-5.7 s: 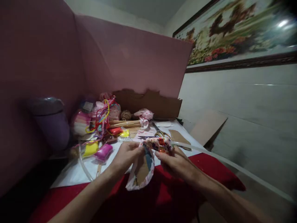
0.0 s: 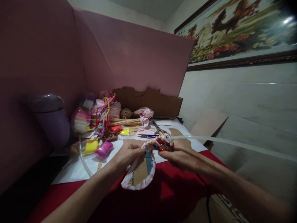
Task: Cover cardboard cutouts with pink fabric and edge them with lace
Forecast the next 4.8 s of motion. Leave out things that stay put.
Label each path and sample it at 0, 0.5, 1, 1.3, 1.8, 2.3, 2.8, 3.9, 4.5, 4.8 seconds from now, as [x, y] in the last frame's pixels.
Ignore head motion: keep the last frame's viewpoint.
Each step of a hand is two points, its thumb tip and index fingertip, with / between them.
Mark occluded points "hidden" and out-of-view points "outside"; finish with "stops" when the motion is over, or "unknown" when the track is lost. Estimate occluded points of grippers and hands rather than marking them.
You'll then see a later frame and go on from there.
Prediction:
cardboard cutout covered in pink fabric: hidden hidden [138, 164] [131, 154] [128, 153] [132, 158] [135, 165] stops
floral hot glue gun: [161, 144] [169, 138] [184, 133] [181, 138] [186, 140] stops
right hand: [160, 153]/[170, 158] [164, 145]/[170, 155] [184, 135]/[185, 136] [182, 140]/[184, 138] [153, 143]/[151, 141] [167, 145]/[164, 146] [151, 146]/[148, 145] [155, 144]/[150, 147] [156, 146]/[147, 147] [157, 142]/[147, 145]

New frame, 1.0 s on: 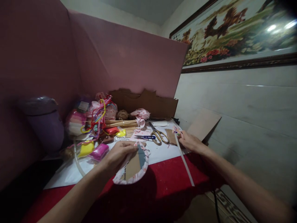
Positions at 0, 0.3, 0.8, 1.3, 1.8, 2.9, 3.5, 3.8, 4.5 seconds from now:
cardboard cutout covered in pink fabric: [134, 165] [126, 155] [124, 154] [127, 159] [131, 166] stops
floral hot glue gun: [178, 133] [176, 138] [180, 141] stops
left hand: [141, 147]/[140, 151] [131, 138]/[129, 140] [131, 137]/[128, 139] [135, 141]/[133, 145] [139, 146]/[139, 152] stops
right hand: [179, 136]/[180, 136] [177, 141]/[179, 139] [149, 144]/[147, 142] [163, 145]/[160, 146] [146, 147]/[143, 146] [150, 145]/[146, 148] [151, 147]/[142, 148] [152, 143]/[143, 146] [155, 142]/[147, 144]

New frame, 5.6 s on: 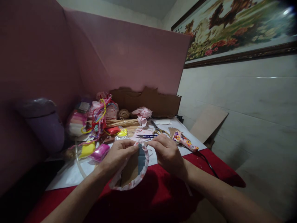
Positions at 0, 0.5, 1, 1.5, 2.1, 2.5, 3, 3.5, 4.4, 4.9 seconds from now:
cardboard cutout covered in pink fabric: [132, 168] [133, 168] [130, 157] [128, 151] [137, 153] [137, 159] [138, 159] [138, 157] [140, 154] [139, 154]
left hand: [141, 146]/[142, 150] [142, 147]/[144, 147] [134, 137]/[135, 139] [129, 135]/[129, 135] [133, 136]/[135, 136] [130, 135]/[131, 142] [131, 138]/[132, 140] [131, 139]/[133, 137] [121, 132]/[121, 141] [128, 134]/[129, 138]
right hand: [154, 146]/[146, 145] [155, 147]/[146, 146] [163, 141]/[162, 144] [157, 141]/[156, 144] [138, 146]/[141, 148] [138, 151]/[140, 153] [138, 150]/[140, 153] [138, 149]/[141, 152] [141, 144]/[145, 148] [140, 145]/[144, 149]

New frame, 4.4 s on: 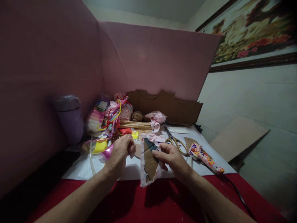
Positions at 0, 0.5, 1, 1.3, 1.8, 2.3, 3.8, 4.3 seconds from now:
cardboard cutout covered in pink fabric: [150, 162] [150, 161] [148, 164] [149, 165] [150, 162] [150, 163] [162, 138] [161, 138]
left hand: [133, 134]/[132, 144] [140, 137]/[140, 142] [145, 145]/[146, 151] [143, 144]/[146, 149] [140, 136]/[147, 140] [136, 135]/[134, 144] [153, 174]/[149, 182] outside
right hand: [152, 151]/[156, 156] [151, 151]/[155, 156] [149, 156]/[151, 159] [149, 155]/[152, 159] [152, 154]/[156, 159] [152, 152]/[154, 157] [168, 134]/[172, 141] [166, 135]/[170, 142]

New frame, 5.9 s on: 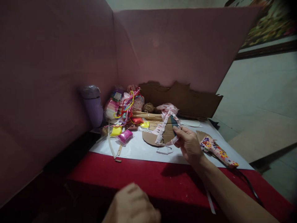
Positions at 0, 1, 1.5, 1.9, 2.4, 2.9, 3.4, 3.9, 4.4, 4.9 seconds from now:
cardboard cutout covered in pink fabric: [168, 131] [165, 132] [166, 132] [165, 133] [161, 140] [156, 148] [154, 150] [154, 148] stops
long translucent spare glue stick: [110, 142] [108, 134] [109, 132] [110, 135] [110, 140] stops
right hand: [174, 126]/[179, 133] [171, 128]/[175, 136] [170, 128]/[174, 135] [170, 129]/[174, 136] [165, 132]/[168, 139] [161, 134]/[164, 143] [160, 134]/[164, 144] [160, 135]/[165, 144] [168, 126]/[163, 139] [162, 132]/[163, 145]

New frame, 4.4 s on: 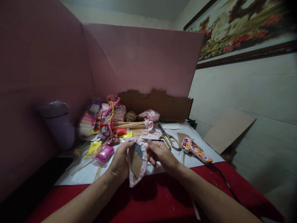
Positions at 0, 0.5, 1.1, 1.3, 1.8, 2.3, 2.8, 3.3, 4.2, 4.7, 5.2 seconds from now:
cardboard cutout covered in pink fabric: [137, 162] [136, 163] [139, 160] [140, 154] [130, 157] [131, 160] [137, 148] [137, 148] [132, 143] stops
left hand: [137, 142]/[141, 146] [136, 142]/[137, 145] [139, 142]/[138, 141] [143, 146]/[141, 142] [135, 142]/[148, 146] [139, 146]/[148, 151] [136, 143]/[133, 136] [141, 145]/[139, 145] [136, 142]/[135, 145] [137, 143]/[135, 150] [136, 143]/[133, 150]
right hand: [149, 139]/[145, 153] [142, 146]/[146, 160] [143, 146]/[148, 157] [147, 142]/[149, 156] [151, 141]/[145, 155] [150, 143]/[148, 144] [149, 141]/[146, 153] [146, 142]/[149, 153] [148, 140]/[148, 150] [146, 149]/[147, 154] [147, 147]/[148, 153]

